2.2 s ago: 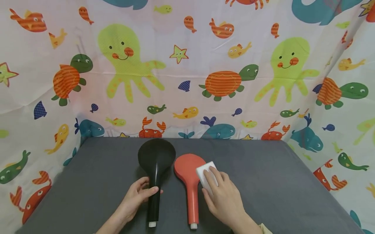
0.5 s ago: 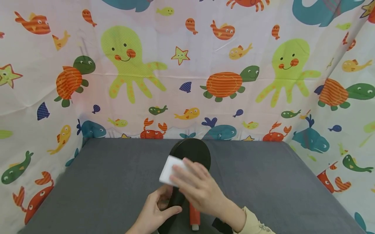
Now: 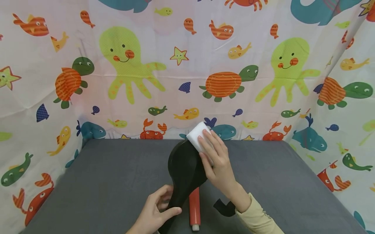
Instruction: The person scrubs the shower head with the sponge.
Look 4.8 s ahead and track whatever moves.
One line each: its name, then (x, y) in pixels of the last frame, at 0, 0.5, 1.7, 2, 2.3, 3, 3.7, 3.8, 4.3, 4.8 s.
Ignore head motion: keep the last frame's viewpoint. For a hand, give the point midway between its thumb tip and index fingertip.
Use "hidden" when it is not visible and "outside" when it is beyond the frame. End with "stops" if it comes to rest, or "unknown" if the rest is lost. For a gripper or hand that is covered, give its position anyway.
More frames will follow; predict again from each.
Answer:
black shower head: (183, 177) (180, 177) (182, 158) (185, 175) (181, 170) (185, 168) (188, 167) (186, 167) (196, 176) (188, 168)
white sponge: (199, 137) (189, 156) (200, 140) (203, 136) (193, 156) (204, 147) (215, 139) (206, 151) (219, 137) (220, 155)
left hand: (183, 195) (180, 192) (178, 190) (181, 193) (180, 187) (185, 182) (184, 186) (184, 185) (187, 191) (184, 186)
right hand: (198, 149) (192, 167) unknown

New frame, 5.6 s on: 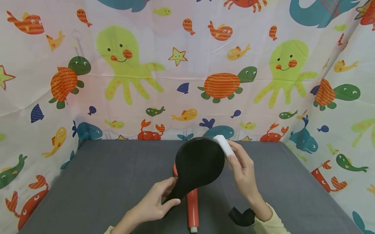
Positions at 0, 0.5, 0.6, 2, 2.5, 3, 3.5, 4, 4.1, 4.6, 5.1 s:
black shower head: (193, 176) (194, 174) (194, 174) (191, 175) (183, 178) (180, 180) (195, 173) (193, 171) (193, 171) (187, 179) (191, 184)
white sponge: (224, 147) (224, 145) (224, 146) (213, 148) (193, 159) (189, 165) (224, 146) (223, 163) (220, 163) (193, 159) (188, 159)
left hand: (184, 189) (182, 187) (181, 186) (178, 184) (175, 183) (176, 183) (183, 184) (184, 180) (186, 181) (193, 194) (194, 196)
right hand: (227, 149) (226, 147) (226, 147) (208, 156) (192, 171) (191, 174) (225, 148) (226, 152) (223, 154) (193, 167) (192, 168)

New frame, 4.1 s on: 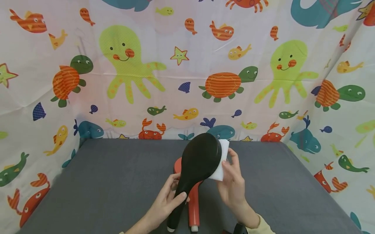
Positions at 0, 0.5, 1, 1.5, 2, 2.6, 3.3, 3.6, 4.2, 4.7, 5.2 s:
black shower head: (195, 170) (188, 178) (192, 183) (187, 174) (195, 178) (194, 183) (194, 184) (191, 176) (181, 163) (181, 152) (170, 159)
white sponge: (221, 162) (194, 158) (189, 158) (199, 162) (213, 145) (190, 150) (193, 150) (210, 151) (183, 206) (184, 175) (184, 192)
left hand: (188, 180) (194, 193) (195, 195) (191, 188) (194, 192) (196, 195) (195, 194) (192, 187) (182, 179) (182, 180) (175, 169)
right hand: (225, 153) (194, 166) (193, 167) (200, 167) (209, 152) (193, 159) (195, 160) (206, 156) (187, 207) (185, 183) (187, 198)

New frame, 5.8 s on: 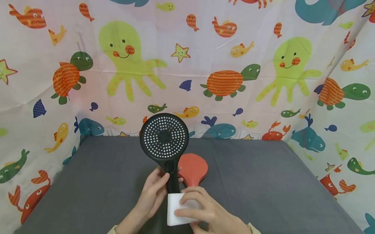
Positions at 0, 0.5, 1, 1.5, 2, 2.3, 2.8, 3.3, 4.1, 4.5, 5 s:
black shower head: (168, 156) (172, 162) (177, 166) (172, 162) (176, 165) (168, 163) (179, 157) (169, 158) (170, 160) (167, 158) (162, 156)
white sponge: (180, 209) (186, 183) (194, 183) (188, 197) (193, 181) (182, 202) (187, 179) (166, 220) (172, 199) (174, 185) (170, 215)
left hand: (173, 167) (177, 174) (182, 178) (178, 174) (181, 176) (176, 171) (179, 173) (173, 168) (175, 171) (173, 170) (169, 164)
right hand: (184, 212) (187, 186) (196, 177) (188, 198) (190, 185) (180, 209) (185, 189) (170, 223) (175, 208) (177, 194) (174, 218)

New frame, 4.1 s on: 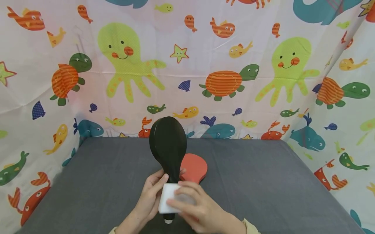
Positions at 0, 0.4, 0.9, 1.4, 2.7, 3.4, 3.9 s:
black shower head: (170, 159) (167, 158) (162, 156) (166, 155) (169, 158) (166, 158) (164, 157)
white sponge: (172, 198) (174, 184) (170, 215) (181, 164) (180, 184) (184, 188) (185, 192)
left hand: (175, 170) (173, 170) (168, 164) (175, 176) (171, 172) stops
right hand: (176, 207) (176, 193) (174, 218) (180, 176) (179, 193) (185, 186) (186, 186)

